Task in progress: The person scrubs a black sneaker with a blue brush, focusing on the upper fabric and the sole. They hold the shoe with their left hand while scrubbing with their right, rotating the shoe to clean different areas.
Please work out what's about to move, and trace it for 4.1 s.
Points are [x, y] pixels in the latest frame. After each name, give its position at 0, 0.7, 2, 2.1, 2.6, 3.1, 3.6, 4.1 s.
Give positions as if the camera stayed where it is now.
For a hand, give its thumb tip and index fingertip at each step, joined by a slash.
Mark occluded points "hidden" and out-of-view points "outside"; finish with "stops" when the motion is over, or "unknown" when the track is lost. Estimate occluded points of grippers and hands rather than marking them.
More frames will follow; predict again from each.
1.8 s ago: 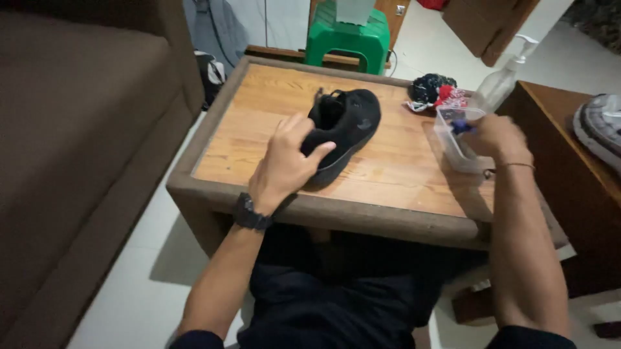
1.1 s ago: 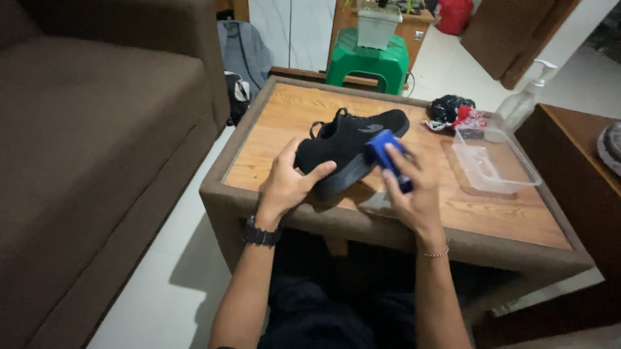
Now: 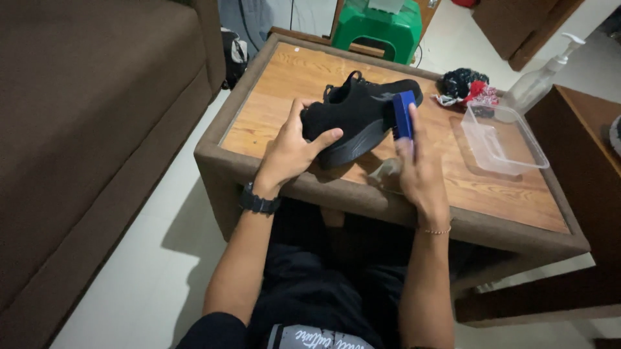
blue scrubbing brush: [405, 122] [407, 128] [391, 135] [394, 135] [390, 141] [390, 140] [392, 136] [395, 131]
right hand: [400, 143]/[408, 105] [394, 148]/[405, 108] [381, 166]/[392, 120] [383, 165]/[397, 119] [379, 172]/[390, 125] [381, 170]/[392, 124] [381, 160]/[399, 122] [389, 150]/[402, 118]

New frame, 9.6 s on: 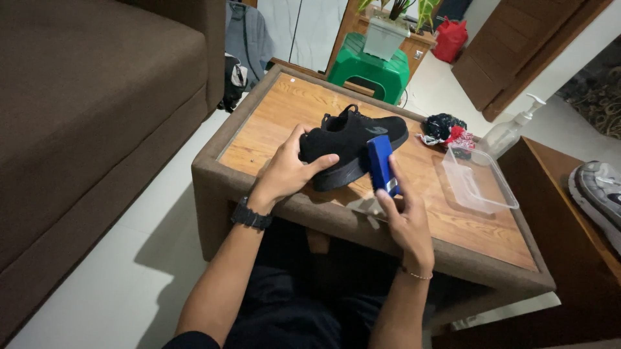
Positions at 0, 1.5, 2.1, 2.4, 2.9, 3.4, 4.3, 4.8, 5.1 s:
blue scrubbing brush: [382, 167] [387, 170] [378, 180] [376, 183] [375, 181] [373, 179] [390, 165] [384, 164] [374, 175]
right hand: [378, 190]/[391, 154] [380, 195]/[396, 158] [372, 211]/[386, 170] [373, 214]/[385, 173] [372, 213]/[383, 173] [366, 206]/[381, 165] [375, 193]/[397, 154] [376, 199]/[390, 161] [370, 208]/[379, 170]

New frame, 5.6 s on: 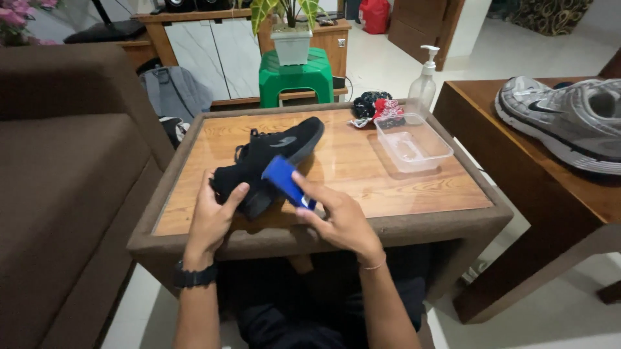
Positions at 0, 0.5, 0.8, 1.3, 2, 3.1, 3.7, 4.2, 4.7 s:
black sneaker: [269, 160] [264, 131] [273, 131] [286, 138] [289, 142] [290, 135] [283, 137] [292, 141] [290, 129]
blue scrubbing brush: [288, 182] [290, 158] [300, 150] [317, 145] [315, 131] [304, 160] [306, 143] [315, 133] [304, 128]
left hand: [248, 185]/[235, 173] [242, 164]/[230, 147] [241, 166]/[245, 159] [248, 169]/[261, 156] [260, 170]/[259, 168] [253, 158]/[241, 155] [248, 166]/[237, 164] [257, 167]/[248, 168] [274, 160]/[260, 160]
right hand: [295, 215]/[291, 176] [307, 189]/[293, 133] [311, 165]/[292, 122] [324, 154]/[302, 122] [304, 156]/[297, 121] [290, 190]/[286, 157] [297, 176]/[286, 142] [302, 160]/[298, 131] [296, 157]/[289, 128]

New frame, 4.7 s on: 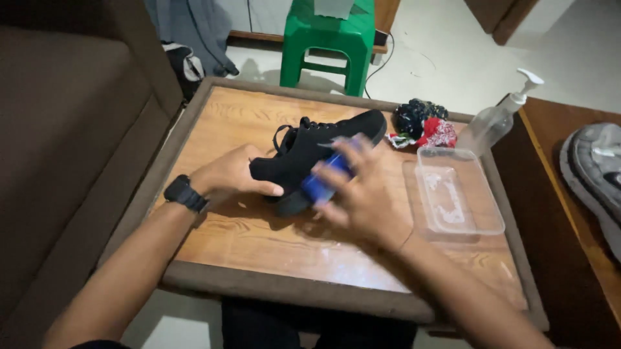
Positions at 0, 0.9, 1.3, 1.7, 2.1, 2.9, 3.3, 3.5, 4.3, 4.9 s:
black sneaker: [313, 156] [322, 161] [314, 160] [318, 169] [315, 165] [310, 162] [314, 163] [316, 162] [311, 158] [305, 159]
blue scrubbing brush: [332, 173] [347, 155] [340, 174] [355, 161] [350, 170] [334, 174] [453, 183] [444, 197] [298, 202] [315, 179]
left hand: [286, 194]/[269, 188] [283, 193]/[268, 183] [283, 189]/[264, 186] [290, 194]/[282, 184] [289, 183]/[270, 181] [283, 182]/[259, 185] [282, 180]/[260, 185] [283, 179]/[262, 184] [284, 179]/[265, 180] [287, 174]/[265, 181]
right hand: [313, 205]/[313, 171] [323, 188]/[327, 147] [318, 209]/[318, 171] [336, 182]/[343, 145] [331, 194]/[338, 155] [324, 197]/[317, 160] [433, 170]/[460, 166] [426, 185]/[449, 178] [294, 232]/[275, 216] [296, 206]/[304, 165]

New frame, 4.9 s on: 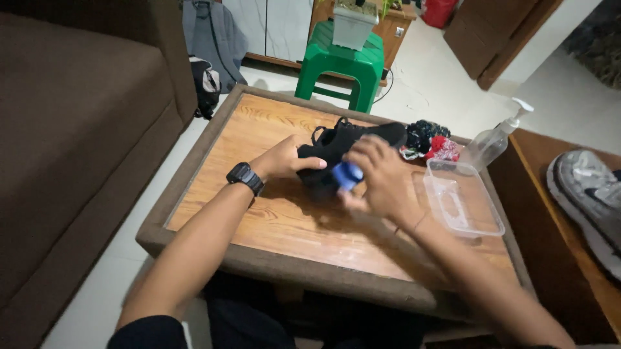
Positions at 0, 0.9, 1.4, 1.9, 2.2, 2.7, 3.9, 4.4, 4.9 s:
black sneaker: [344, 153] [340, 165] [339, 163] [339, 160] [341, 159] [344, 160] [345, 153] [345, 152] [339, 153]
blue scrubbing brush: [353, 170] [372, 150] [373, 154] [365, 164] [383, 150] [372, 160] [337, 187] [340, 183] [453, 154]
left hand: [328, 166]/[308, 170] [324, 180]/[312, 180] [311, 176]/[312, 170] [311, 173]/[310, 162] [311, 173]/[314, 169] [318, 177]/[312, 176] [309, 172]/[303, 172] [306, 169]/[298, 168] [305, 169]/[302, 169]
right hand: [335, 192]/[344, 157] [354, 169]/[358, 137] [355, 165]/[360, 141] [347, 177]/[349, 153] [364, 166]/[375, 130] [355, 181]/[362, 149] [325, 221]/[313, 189] [327, 219]/[315, 181] [442, 161]/[452, 154]

